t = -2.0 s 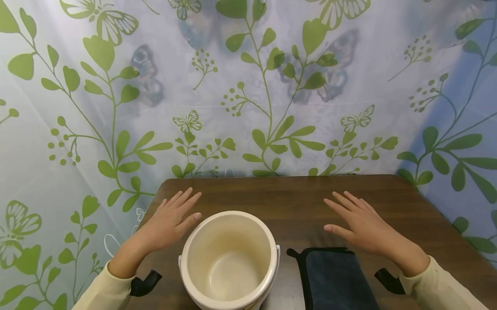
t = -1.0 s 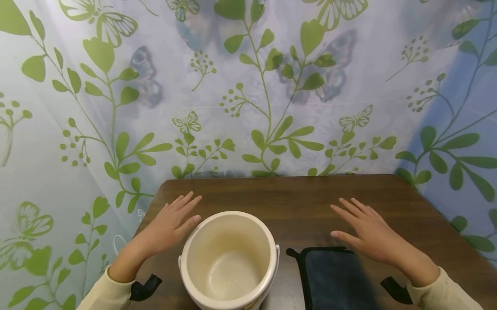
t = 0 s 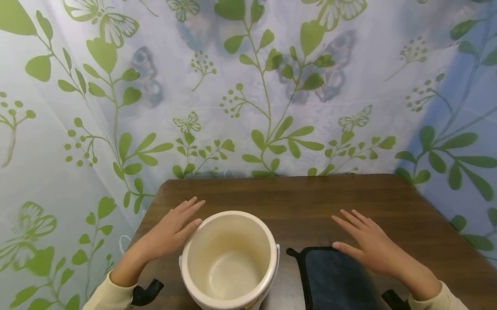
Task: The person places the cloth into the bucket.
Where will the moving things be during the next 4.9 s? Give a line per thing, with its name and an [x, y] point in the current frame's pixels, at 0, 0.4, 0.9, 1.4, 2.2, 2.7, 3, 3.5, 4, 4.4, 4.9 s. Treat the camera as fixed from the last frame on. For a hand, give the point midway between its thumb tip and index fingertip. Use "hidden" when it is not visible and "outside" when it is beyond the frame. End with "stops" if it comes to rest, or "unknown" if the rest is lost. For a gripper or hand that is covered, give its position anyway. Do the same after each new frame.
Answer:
left hand: [206, 212] [206, 212] [207, 214] [208, 217] [209, 220] [209, 222] [209, 224] stops
right hand: [337, 232] [337, 235] [338, 238] [340, 243] [341, 250] [341, 255] [341, 258] [342, 261] [343, 266] [345, 270] [345, 275]

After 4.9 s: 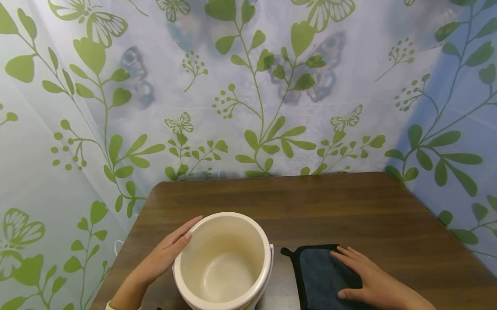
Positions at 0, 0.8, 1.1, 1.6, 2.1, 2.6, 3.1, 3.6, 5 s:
dark blue cloth with black trim: [330, 279] [330, 279] [330, 279] [330, 279] [329, 278] [329, 278] [328, 277] [326, 273] [325, 260]
right hand: [338, 273] [340, 281] [340, 282] [340, 282] [339, 281] [339, 282] [340, 278] [341, 272] [343, 257]

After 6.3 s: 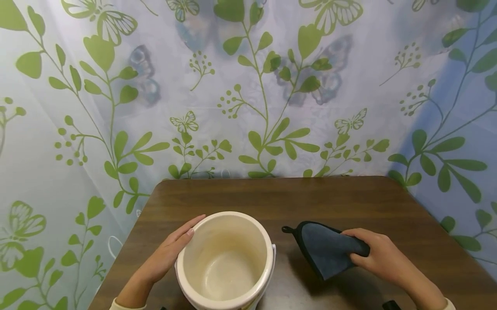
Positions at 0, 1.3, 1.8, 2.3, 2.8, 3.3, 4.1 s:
dark blue cloth with black trim: [329, 248] [328, 239] [328, 234] [329, 231] [328, 227] [324, 223] [319, 220]
right hand: [348, 246] [347, 236] [347, 232] [349, 229] [348, 224] [345, 219] [340, 215]

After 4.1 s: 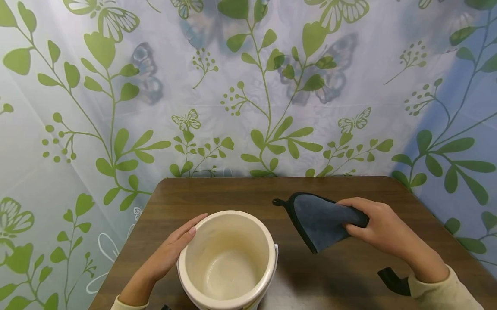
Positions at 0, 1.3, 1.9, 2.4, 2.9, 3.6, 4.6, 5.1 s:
dark blue cloth with black trim: [323, 220] [319, 217] [317, 216] [314, 215] [310, 213] [302, 211] [284, 213] [279, 219]
right hand: [344, 216] [340, 213] [338, 211] [335, 209] [331, 207] [325, 204] [308, 205] [303, 208]

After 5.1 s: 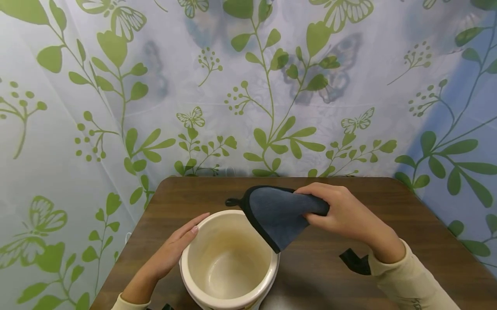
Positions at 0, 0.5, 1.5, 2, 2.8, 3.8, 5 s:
dark blue cloth with black trim: [280, 215] [274, 216] [248, 208] [242, 217] [239, 232] [231, 246] [236, 259]
right hand: [303, 206] [298, 204] [271, 197] [265, 205] [258, 219] [245, 232] [241, 251]

